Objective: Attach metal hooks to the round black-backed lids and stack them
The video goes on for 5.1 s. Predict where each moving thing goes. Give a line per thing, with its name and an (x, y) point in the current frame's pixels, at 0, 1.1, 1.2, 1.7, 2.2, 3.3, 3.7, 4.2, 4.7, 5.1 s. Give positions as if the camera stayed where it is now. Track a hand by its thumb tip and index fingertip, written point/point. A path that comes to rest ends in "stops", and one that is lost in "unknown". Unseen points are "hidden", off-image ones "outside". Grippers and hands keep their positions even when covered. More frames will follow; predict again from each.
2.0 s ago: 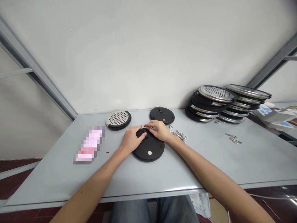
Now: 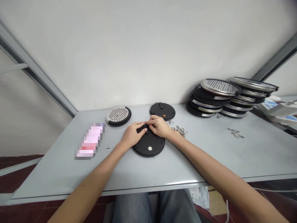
round black lid with white sticker: (149, 141) (149, 141) (149, 141) (149, 141) (150, 141) (147, 137) (145, 129) (145, 119) (147, 115) (146, 115)
round black lid with orange sticker: (163, 111) (163, 111) (163, 111) (163, 111) (163, 111) (163, 111) (163, 111) (168, 111) (171, 110) (171, 110)
small metal hook: (145, 123) (146, 123) (146, 123) (146, 123) (147, 123) (145, 121) (144, 115) (145, 108) (147, 104) (146, 104)
left hand: (146, 129)/(146, 123) (146, 129)/(147, 123) (146, 129)/(146, 123) (146, 129)/(146, 123) (146, 129)/(147, 124) (147, 145)/(144, 124) (147, 144)/(143, 122) (148, 130)/(144, 120) (147, 124)/(145, 115) (127, 124)/(126, 115)
right hand: (150, 125)/(143, 125) (151, 124)/(145, 125) (151, 124)/(145, 124) (149, 124)/(144, 125) (151, 124)/(147, 127) (148, 126)/(148, 120) (155, 117)/(153, 113) (166, 118)/(161, 113) (167, 117)/(163, 113) (160, 119)/(159, 112)

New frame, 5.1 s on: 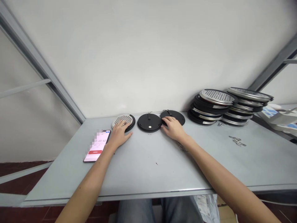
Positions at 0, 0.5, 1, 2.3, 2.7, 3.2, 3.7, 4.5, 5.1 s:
round black lid with perforated silver face: (123, 123) (122, 121) (132, 118) (147, 148) (147, 146) (142, 143) (146, 143) (152, 147) (152, 148)
small metal hook: hidden hidden hidden hidden hidden hidden (169, 130) (149, 127) (150, 129)
left hand: (132, 131)/(131, 122) (127, 125)/(128, 118) (118, 116)/(122, 114) (146, 146)/(145, 131) (145, 143)/(149, 136) (145, 135)/(143, 137) (149, 140)/(147, 131) (145, 138)/(147, 135) (150, 133)/(151, 128)
right hand: (162, 126)/(161, 119) (155, 128)/(150, 124) (152, 125)/(151, 116) (158, 131)/(153, 129) (170, 122)/(166, 121) (175, 128)/(170, 128) (174, 130)/(171, 131) (152, 126)/(150, 126) (153, 127)/(150, 126)

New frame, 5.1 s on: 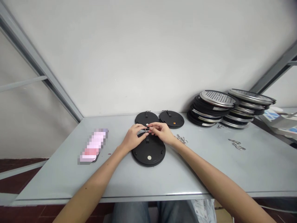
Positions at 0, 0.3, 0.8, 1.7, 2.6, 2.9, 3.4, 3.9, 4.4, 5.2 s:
left hand: (147, 134)/(148, 129) (144, 133)/(145, 131) (142, 131)/(145, 133) (144, 131)/(145, 132) (143, 129)/(144, 130) (143, 129)/(144, 131) (142, 133)/(145, 131) (143, 135)/(146, 130) stops
right hand: (150, 128)/(147, 126) (149, 130)/(146, 129) (149, 133)/(145, 131) (147, 131)/(146, 129) (147, 133)/(144, 129) (148, 133)/(144, 130) (150, 132)/(146, 132) (150, 132)/(145, 131) (150, 132)/(145, 133) (150, 132)/(144, 133)

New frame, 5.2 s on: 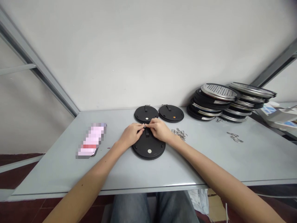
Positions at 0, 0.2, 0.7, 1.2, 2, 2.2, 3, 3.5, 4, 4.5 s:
round black lid with perforated silver face: (148, 142) (149, 142) (149, 142) (149, 143) (149, 143) (149, 143) (145, 142) (144, 132) (145, 121) (153, 112)
small metal hook: (145, 125) (145, 125) (146, 125) (147, 124) (148, 124) (148, 124) (146, 122) (139, 112) (142, 105) (158, 99)
left hand: (143, 129)/(147, 126) (143, 129)/(147, 126) (144, 129)/(148, 126) (144, 129)/(148, 126) (144, 129)/(148, 124) (143, 129)/(146, 127) (147, 136)/(142, 128) (144, 129)/(135, 115) (137, 120)/(136, 115) (136, 124)/(135, 119)
right hand: (150, 126)/(144, 127) (150, 126)/(143, 127) (152, 126)/(145, 127) (153, 125)/(146, 124) (152, 123)/(149, 123) (152, 123)/(149, 119) (152, 126)/(151, 123) (154, 119)/(151, 119) (157, 116)/(155, 121) (163, 111)/(164, 115)

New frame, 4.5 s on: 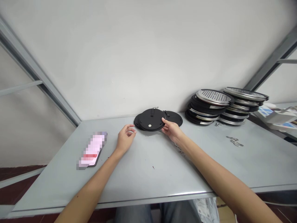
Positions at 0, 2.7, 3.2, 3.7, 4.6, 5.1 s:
round black lid with orange sticker: (171, 120) (171, 120) (171, 120) (171, 120) (168, 119) (161, 120)
round black lid with perforated silver face: (152, 120) (145, 119) (145, 119) (145, 119) (135, 119) (136, 120)
small metal hook: (155, 108) (143, 111) (143, 111) (143, 111) (137, 110) (137, 110)
right hand: (161, 118)/(162, 122) (160, 130)/(159, 126) (158, 131)/(158, 120) (153, 135)/(152, 120) (165, 120)/(165, 113) (164, 124)/(165, 120)

